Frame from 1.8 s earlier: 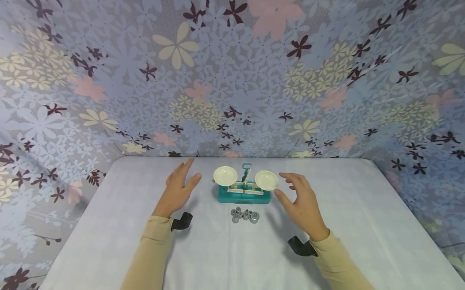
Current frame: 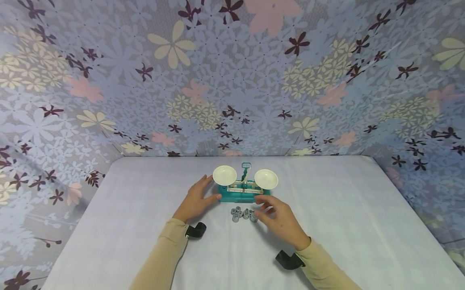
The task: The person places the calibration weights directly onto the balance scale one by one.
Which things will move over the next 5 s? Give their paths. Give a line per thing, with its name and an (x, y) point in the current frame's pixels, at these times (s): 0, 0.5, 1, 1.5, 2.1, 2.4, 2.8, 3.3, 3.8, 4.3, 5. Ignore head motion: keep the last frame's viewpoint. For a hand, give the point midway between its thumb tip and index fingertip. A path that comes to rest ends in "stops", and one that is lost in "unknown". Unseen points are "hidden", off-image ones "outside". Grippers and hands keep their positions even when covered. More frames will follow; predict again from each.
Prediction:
large metal calibration weight: (254, 217) (254, 217) (254, 217) (254, 217) (254, 217) (254, 217) (255, 213) (257, 209) (260, 201) (263, 190) (266, 180)
right hand: (260, 204) (258, 211) (258, 213) (259, 213) (260, 212) (261, 211) (262, 207) (265, 204) (268, 197) (270, 186) (274, 175)

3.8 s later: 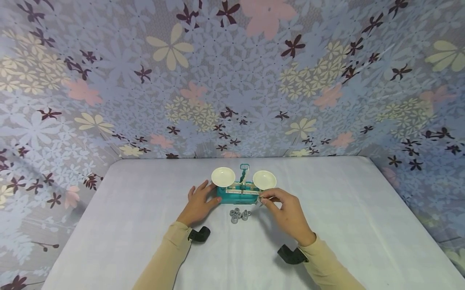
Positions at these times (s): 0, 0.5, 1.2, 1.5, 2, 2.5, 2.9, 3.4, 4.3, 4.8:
large metal calibration weight: (259, 201) (261, 190) (264, 180) (267, 178) stops
right hand: (266, 198) (268, 187) (272, 175) (276, 173) (277, 172) (277, 172) (276, 173) (276, 173) (272, 175) (263, 183)

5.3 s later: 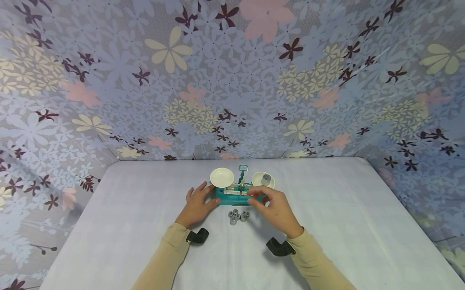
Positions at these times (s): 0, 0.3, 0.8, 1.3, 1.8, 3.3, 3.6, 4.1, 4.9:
right hand: (253, 196) (251, 201) (249, 208) (248, 211) (249, 213) (249, 215) (250, 214) (251, 211) (253, 208)

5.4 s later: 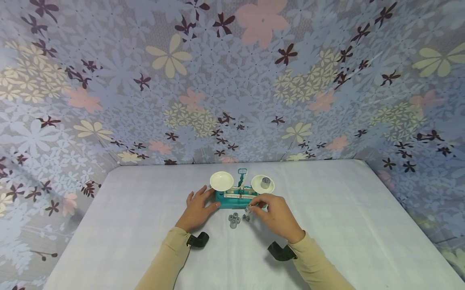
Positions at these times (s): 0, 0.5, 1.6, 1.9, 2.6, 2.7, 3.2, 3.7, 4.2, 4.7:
medium metal calibration weight: (248, 209) (253, 204) (263, 192) (264, 190) stops
right hand: (255, 206) (259, 201) (271, 189) (272, 188) (275, 187) (275, 187) (275, 187) (273, 187) (273, 186) (268, 189)

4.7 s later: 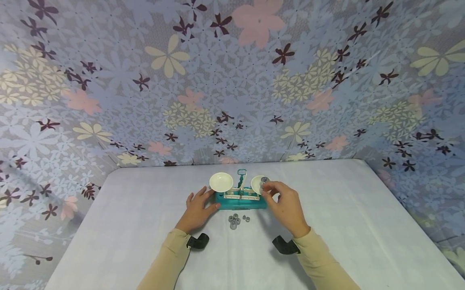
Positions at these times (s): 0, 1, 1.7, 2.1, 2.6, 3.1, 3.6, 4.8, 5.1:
right hand: (268, 189) (259, 197) (253, 206) (251, 211) (252, 214) stops

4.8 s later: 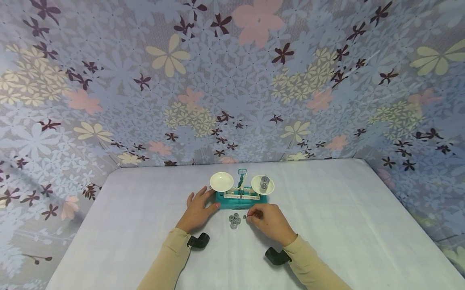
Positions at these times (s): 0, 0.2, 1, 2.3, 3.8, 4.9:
small metal calibration weight: (248, 218) (249, 217) (251, 212) (259, 195) (258, 182) (257, 181)
right hand: (253, 216) (253, 216) (257, 208) (265, 193) (264, 178) (263, 178)

